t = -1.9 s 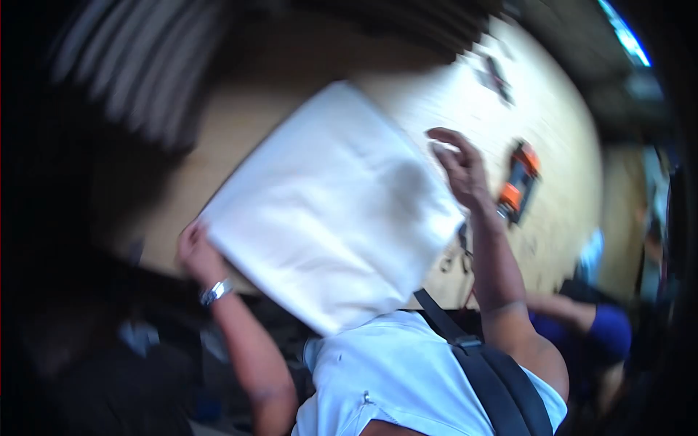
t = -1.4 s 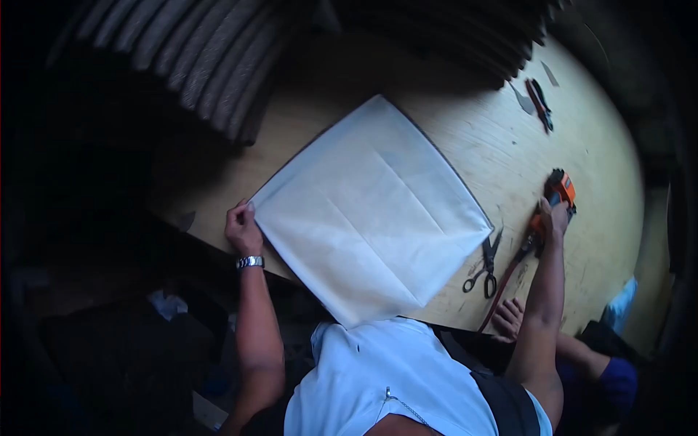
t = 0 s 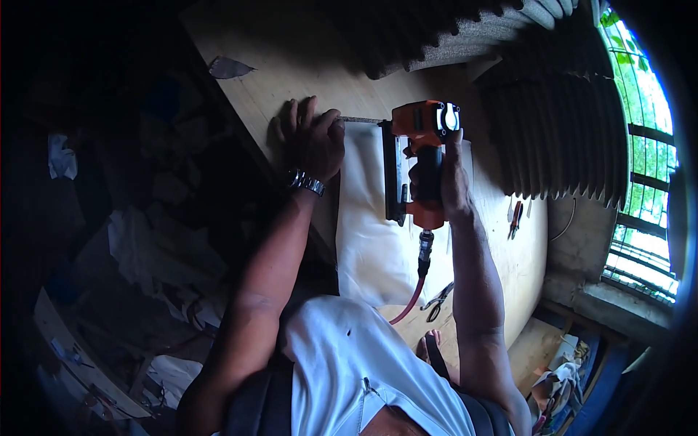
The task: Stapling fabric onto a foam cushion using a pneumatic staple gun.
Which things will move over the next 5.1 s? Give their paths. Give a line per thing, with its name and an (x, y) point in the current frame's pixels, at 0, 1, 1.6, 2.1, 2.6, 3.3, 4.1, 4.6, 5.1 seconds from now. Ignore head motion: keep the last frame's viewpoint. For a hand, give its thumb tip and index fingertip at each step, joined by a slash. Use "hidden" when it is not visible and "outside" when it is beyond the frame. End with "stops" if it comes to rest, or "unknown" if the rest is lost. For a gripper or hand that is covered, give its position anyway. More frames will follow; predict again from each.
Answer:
foam cushion with white fabric: (382, 223) (381, 227) (369, 212) (381, 198) (478, 197) stops
orange pneumatic staple gun: (421, 158) (391, 149) (405, 172) (387, 342) (477, 342) (476, 348) outside outside hidden
left hand: (338, 123)/(335, 113) (336, 126)/(334, 113) (306, 109)/(301, 93) (342, 99)/(335, 89) (429, 316)/(437, 292) (444, 314)/(438, 291) (350, 427)/(331, 414) (238, 415)/(228, 405) (154, 435)/(156, 428)
right hand: (459, 130)/(412, 153) (433, 123)/(384, 151) (451, 160)/(397, 180) (377, 357)/(365, 345) (460, 344)/(454, 329) (471, 330)/(469, 308) outside (180, 410)/(175, 392) (184, 315)/(187, 305)

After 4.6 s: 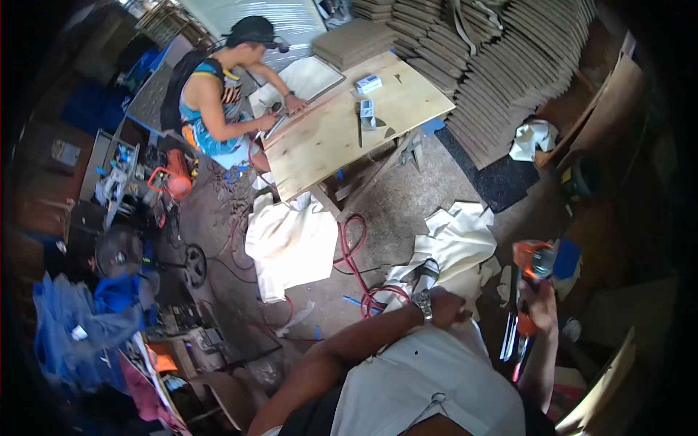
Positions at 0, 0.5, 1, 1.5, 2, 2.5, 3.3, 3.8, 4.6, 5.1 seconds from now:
orange pneumatic staple gun: (529, 289) hidden hidden hidden hidden (445, 264) (410, 310) (465, 354) (546, 394) outside
strip of staples: hidden (356, 94) (356, 94) (356, 94) (359, 109) (338, 116) (450, 63) (566, 232) (620, 357) hidden
left hand: (465, 323)/(455, 312) (396, 197)/(396, 203) (376, 106)/(376, 104) (366, 109)/(364, 105) (367, 119)/(366, 121) (339, 118)/(340, 120) (440, 59)/(440, 56) (575, 224)/(578, 230) (614, 371)/(605, 383) outside
right hand: (520, 286)/(521, 284) (491, 282)/(494, 284) (477, 243)/(480, 248) (461, 230)/(464, 238) (453, 239)/(456, 246) (423, 260)/(424, 267) (407, 300)/(409, 307) (469, 346)/(464, 346) (530, 408)/(548, 403) outside

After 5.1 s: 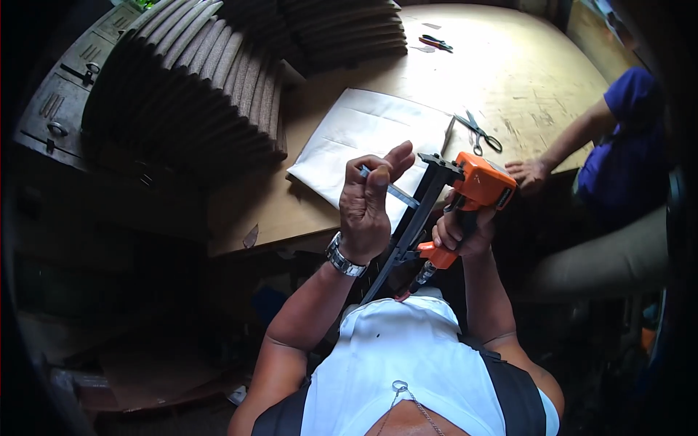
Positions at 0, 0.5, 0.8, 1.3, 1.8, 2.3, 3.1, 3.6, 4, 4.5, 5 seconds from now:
foam cushion with white fabric: (365, 140) (365, 140) (365, 140) (365, 140) (348, 173) (368, 168) (357, 163) (361, 151) (368, 169) (357, 173) (358, 158)
orange pneumatic staple gun: (456, 207) (470, 134) (422, 116) (358, 155) (315, 144) (309, 156) (305, 163) (345, 195) (421, 216) (468, 148) (467, 145)
left hand: (380, 173)/(389, 165) (367, 201)/(377, 184) (384, 167)/(377, 144) (367, 172)/(377, 177) (308, 170)/(312, 184) (316, 174)/(318, 183) (313, 178)/(313, 186) (300, 158)/(298, 160) (306, 199)/(298, 200) (291, 229)/(285, 234) (411, 213)/(421, 231)
right hand: (499, 211)/(447, 196) (515, 140)/(470, 127) (468, 106)/(426, 105) (340, 173)/(351, 176) (315, 139)/(331, 151) (301, 143)/(325, 158) (297, 156)/(327, 165) (338, 205)/(366, 205) (425, 231)/(428, 221) (472, 170)/(481, 147) (472, 164)/(479, 141)

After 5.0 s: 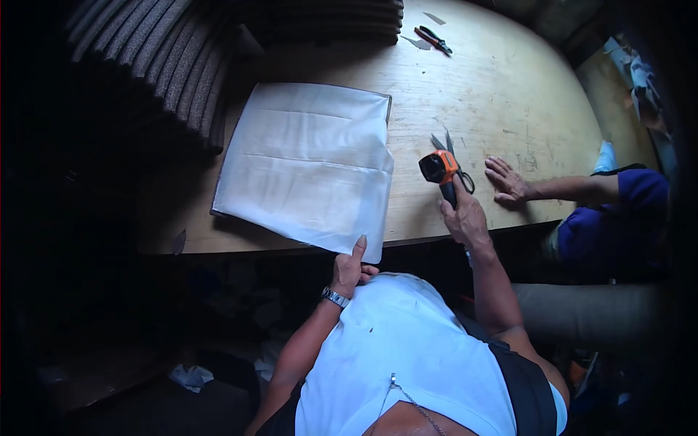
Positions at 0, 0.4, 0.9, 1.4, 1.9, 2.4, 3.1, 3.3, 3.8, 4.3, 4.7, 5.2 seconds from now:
foam cushion with white fabric: (308, 161) (309, 167) (317, 169) (328, 160) (328, 161) (325, 158) (324, 159) (321, 159) (322, 156) (320, 163) (319, 160) (314, 162)
orange pneumatic staple gun: (443, 177) (456, 139) (447, 108) (454, 120) stops
left hand: (359, 240)/(367, 256) (352, 261)/(356, 263) (340, 266)/(330, 261) (279, 241)/(269, 235) (263, 220)/(253, 213) (247, 193)/(235, 180) (250, 197)/(240, 183) (247, 197)/(239, 182) (232, 185)/(222, 171) (246, 193)/(234, 180) (241, 186)/(227, 175) (296, 259)/(281, 256)
right hand: (443, 200)/(457, 173) (459, 156)/(468, 132) (434, 120)/(446, 105) (397, 152)/(391, 147) (396, 149)/(400, 134) (362, 167)/(359, 165) (378, 172)/(373, 167) (343, 172)/(341, 168) (391, 228)/(380, 217) (384, 184)/(380, 181) (350, 262)/(327, 254) (393, 195)/(390, 191)

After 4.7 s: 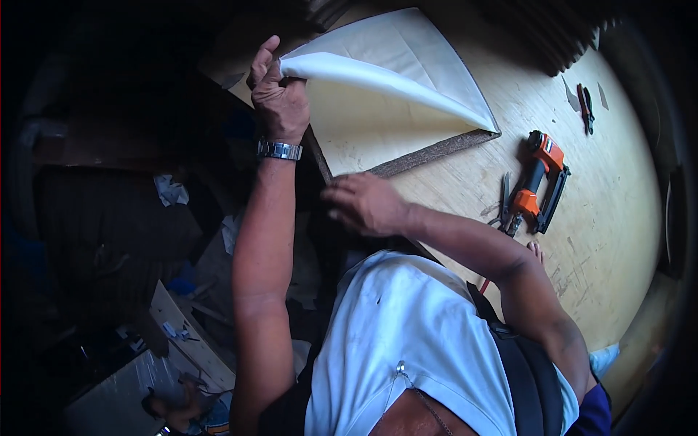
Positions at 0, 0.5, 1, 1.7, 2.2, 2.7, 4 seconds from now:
foam cushion with white fabric: (387, 96) (387, 98) (386, 104) (381, 107) (377, 102) (371, 100) (366, 101)
left hand: (302, 66)/(295, 49) (307, 161)/(297, 149) (317, 180)/(317, 184) (320, 186)/(318, 184) (327, 191)/(329, 190) (321, 194)/(326, 188) (323, 187)/(333, 194)
right hand: (342, 202)/(331, 179) (432, 185)/(432, 180) (487, 141)/(480, 149) (425, 184)/(420, 194) (356, 191)/(354, 197) (346, 196)/(349, 198) (339, 192)/(335, 193)

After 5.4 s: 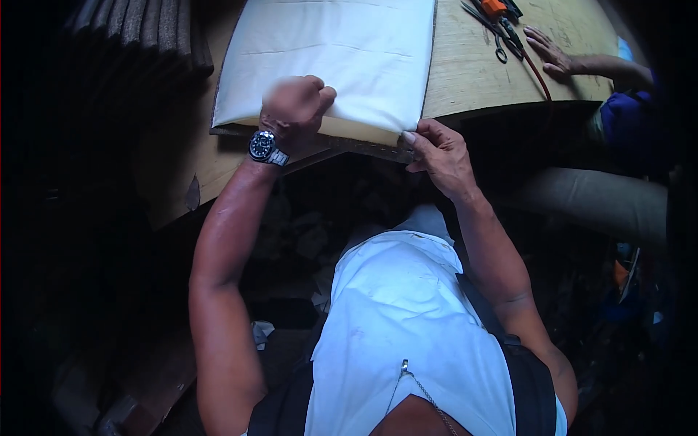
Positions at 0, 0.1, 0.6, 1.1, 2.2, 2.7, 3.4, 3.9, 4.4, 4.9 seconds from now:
foam cushion with white fabric: (325, 57) (329, 58) (327, 52) (331, 43) (339, 49) (329, 32) (318, 33) stops
orange pneumatic staple gun: (498, 8) (498, 8) (498, 8) (498, 8) (498, 8) (498, 8) outside (465, 59) (455, 77) (456, 87)
left hand: (320, 106)/(329, 97) (333, 127)/(337, 116) (391, 137)/(382, 96) (234, 111)/(244, 87) (402, 138)/(411, 95) (410, 130)/(410, 109) (393, 123)/(398, 102) (402, 114)/(401, 109) (400, 114)/(400, 107) (392, 116)/(388, 102)
right hand: (406, 135)/(401, 133) (406, 140)/(402, 138) (414, 114)/(409, 111) (416, 112)/(410, 112) (412, 124)/(412, 120) (500, 76)/(504, 68) outside (486, 19)/(472, 59) (471, 45)/(475, 80) (473, 51)/(468, 88)

